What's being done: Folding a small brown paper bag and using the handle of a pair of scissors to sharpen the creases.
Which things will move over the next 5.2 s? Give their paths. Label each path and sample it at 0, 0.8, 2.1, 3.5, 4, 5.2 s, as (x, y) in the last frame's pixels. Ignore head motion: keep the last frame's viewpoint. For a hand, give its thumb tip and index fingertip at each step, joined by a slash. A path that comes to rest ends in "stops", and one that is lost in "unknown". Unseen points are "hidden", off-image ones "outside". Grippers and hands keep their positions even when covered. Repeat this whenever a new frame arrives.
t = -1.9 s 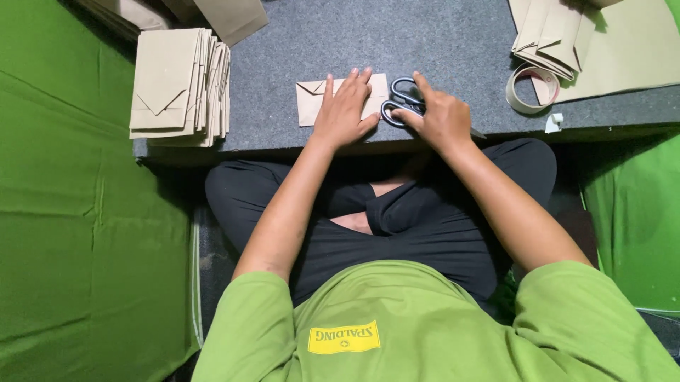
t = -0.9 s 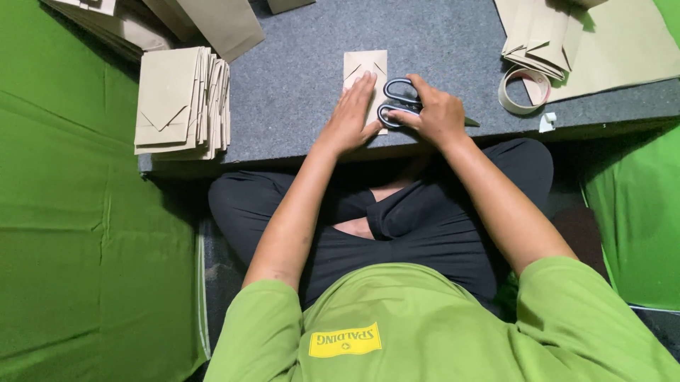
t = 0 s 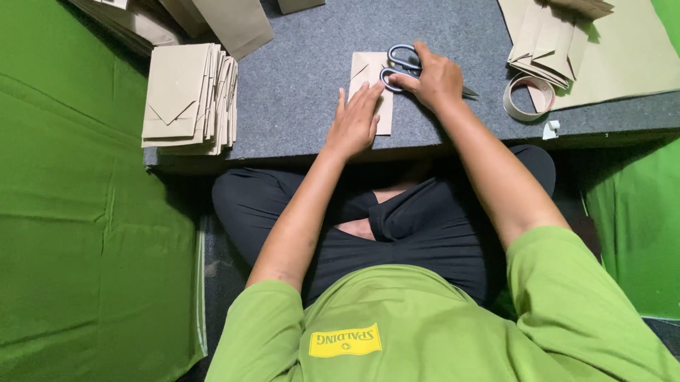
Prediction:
small brown paper bag: (371, 93) (370, 95) (371, 100) (359, 103) (357, 118) (354, 116)
black and grey scissors: (423, 77) (425, 79) (434, 80) (430, 73) (423, 69) (409, 78)
left hand: (376, 116)/(380, 84) (376, 119)/(382, 96) (385, 124)/(386, 87) (374, 125)/(377, 103) (356, 110)/(352, 117) (362, 145)/(362, 90)
right hand: (389, 78)/(418, 44) (389, 76)/(423, 44) (401, 73)/(432, 44) (400, 55)/(440, 28) (392, 58)/(425, 28) (369, 64)/(408, 60)

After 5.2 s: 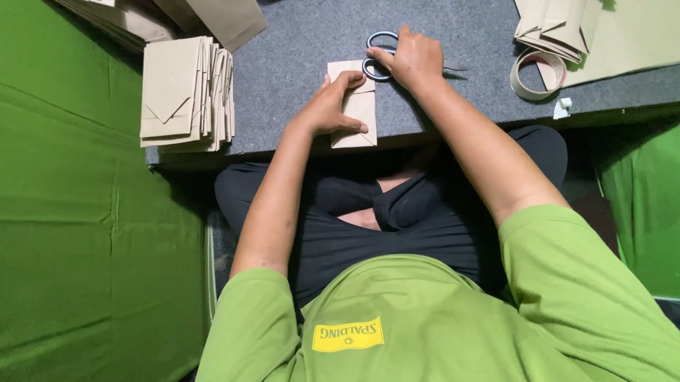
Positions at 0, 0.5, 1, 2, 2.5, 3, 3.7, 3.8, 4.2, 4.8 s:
small brown paper bag: (352, 104) (352, 102) (352, 102) (352, 102) (350, 103) (341, 86) stops
black and grey scissors: (408, 62) (409, 68) (408, 80) (402, 83) (401, 107) (410, 75) (399, 89) (400, 92) (402, 81) (395, 96)
left hand: (360, 134)/(359, 76) (361, 134)/(358, 67) (361, 136)/(360, 66) (356, 139)/(357, 66) (356, 139)/(358, 67) (355, 121)/(343, 54) (337, 95)/(344, 45) (339, 91)/(344, 45) (356, 87)/(350, 56) (350, 87)/(345, 54)
right hand: (366, 49)/(407, 43) (366, 60)/(408, 52) (363, 77)/(403, 66) (357, 76)/(397, 69) (359, 104)/(397, 95) (369, 61)/(403, 67) (353, 90)/(393, 76) (354, 93)/(393, 78) (355, 81)/(396, 67) (353, 96)/(389, 80)

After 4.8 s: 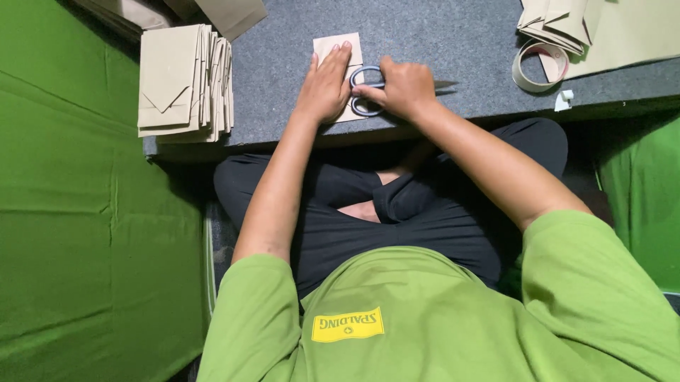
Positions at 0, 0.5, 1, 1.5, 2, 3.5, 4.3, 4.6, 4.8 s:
small brown paper bag: (340, 77) (340, 78) (339, 78) (339, 75) (345, 76) (340, 61) (130, 69) (170, 73) (169, 72)
black and grey scissors: (396, 88) (401, 25) (396, 48) (443, 53) (440, 60) stops
left hand: (350, 80)/(346, 46) (351, 79)/(338, 47) (349, 80)/(338, 48) (305, 63)/(304, 66) (348, 100)/(319, 74) (329, 100)/(296, 36) (170, 119)/(123, 106) (200, 108)/(159, 99) (213, 102)/(144, 90)
right hand: (353, 88)/(391, 73) (364, 3)/(398, 12) (351, 49)/(391, 31) (422, 39)/(457, 17) (418, 47)/(440, 30) (418, 45)/(437, 36) stops

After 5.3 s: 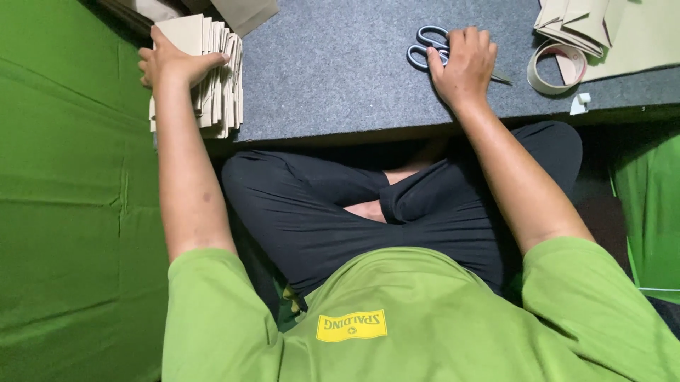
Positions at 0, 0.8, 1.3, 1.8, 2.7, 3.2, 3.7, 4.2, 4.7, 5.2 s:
black and grey scissors: (453, 59) (453, 59) (453, 59) (453, 59) (453, 59) (453, 59) (421, 77) (408, 66) (407, 67) (407, 60)
small brown paper bag: hidden hidden (578, 28) (527, 32) (373, 106) (333, 95) stops
left hand: (224, 59)/(156, 29) (241, 34)/(181, 7) (337, 108)/(323, 88) (333, 106)/(319, 86) (349, 93)/(346, 58) (374, 64)/(377, 46) (364, 76)/(362, 67) stops

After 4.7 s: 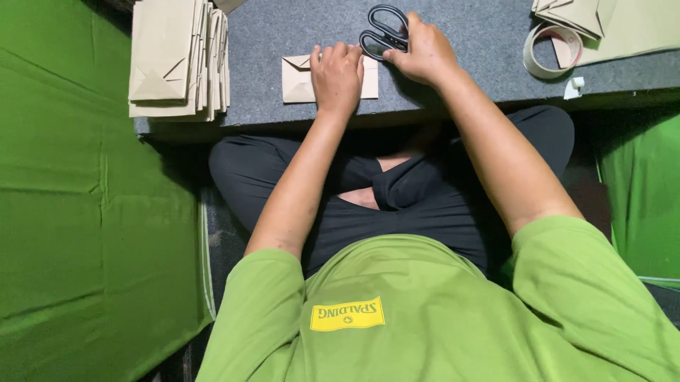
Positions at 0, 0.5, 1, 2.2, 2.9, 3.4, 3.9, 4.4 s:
black and grey scissors: (406, 45) (405, 38) (404, 43) (405, 50) (407, 84) (436, 57) (441, 47) (443, 44)
small brown paper bag: (329, 77) (329, 76) (328, 78) (330, 77) (330, 73) (371, 35) stops
left hand: (359, 56)/(356, 47) (360, 56)/(356, 47) (358, 54)/(355, 49) (350, 56)/(355, 48) (354, 55)/(356, 47) (373, 89)/(386, 72) (379, 84)/(371, 80) (374, 70)/(353, 38)
right hand: (390, 54)/(406, 31) (390, 42)/(411, 25) (385, 47)/(406, 32) (388, 52)/(409, 39) (390, 99)/(397, 75) (414, 63)/(438, 44) (419, 50)/(438, 36) (422, 49)/(436, 40)

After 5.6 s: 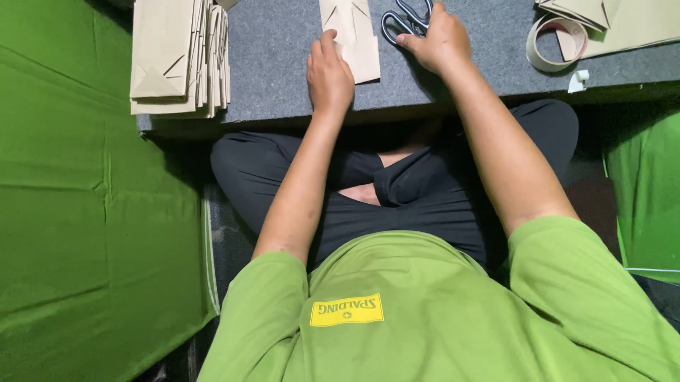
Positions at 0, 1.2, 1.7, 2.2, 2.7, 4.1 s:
black and grey scissors: (423, 37) (442, 31) (435, 39) stops
left hand: (335, 62)/(333, 32) (366, 62)/(357, 68) (361, 61)/(354, 64) (361, 61)/(355, 65) (361, 70)/(357, 63) (368, 82)/(360, 57)
right hand: (402, 39)/(433, 18) (423, 29)/outside (385, 53)/(395, 19) (370, 61)/(397, 21) (366, 58)/(394, 24) (366, 50)/(398, 27)

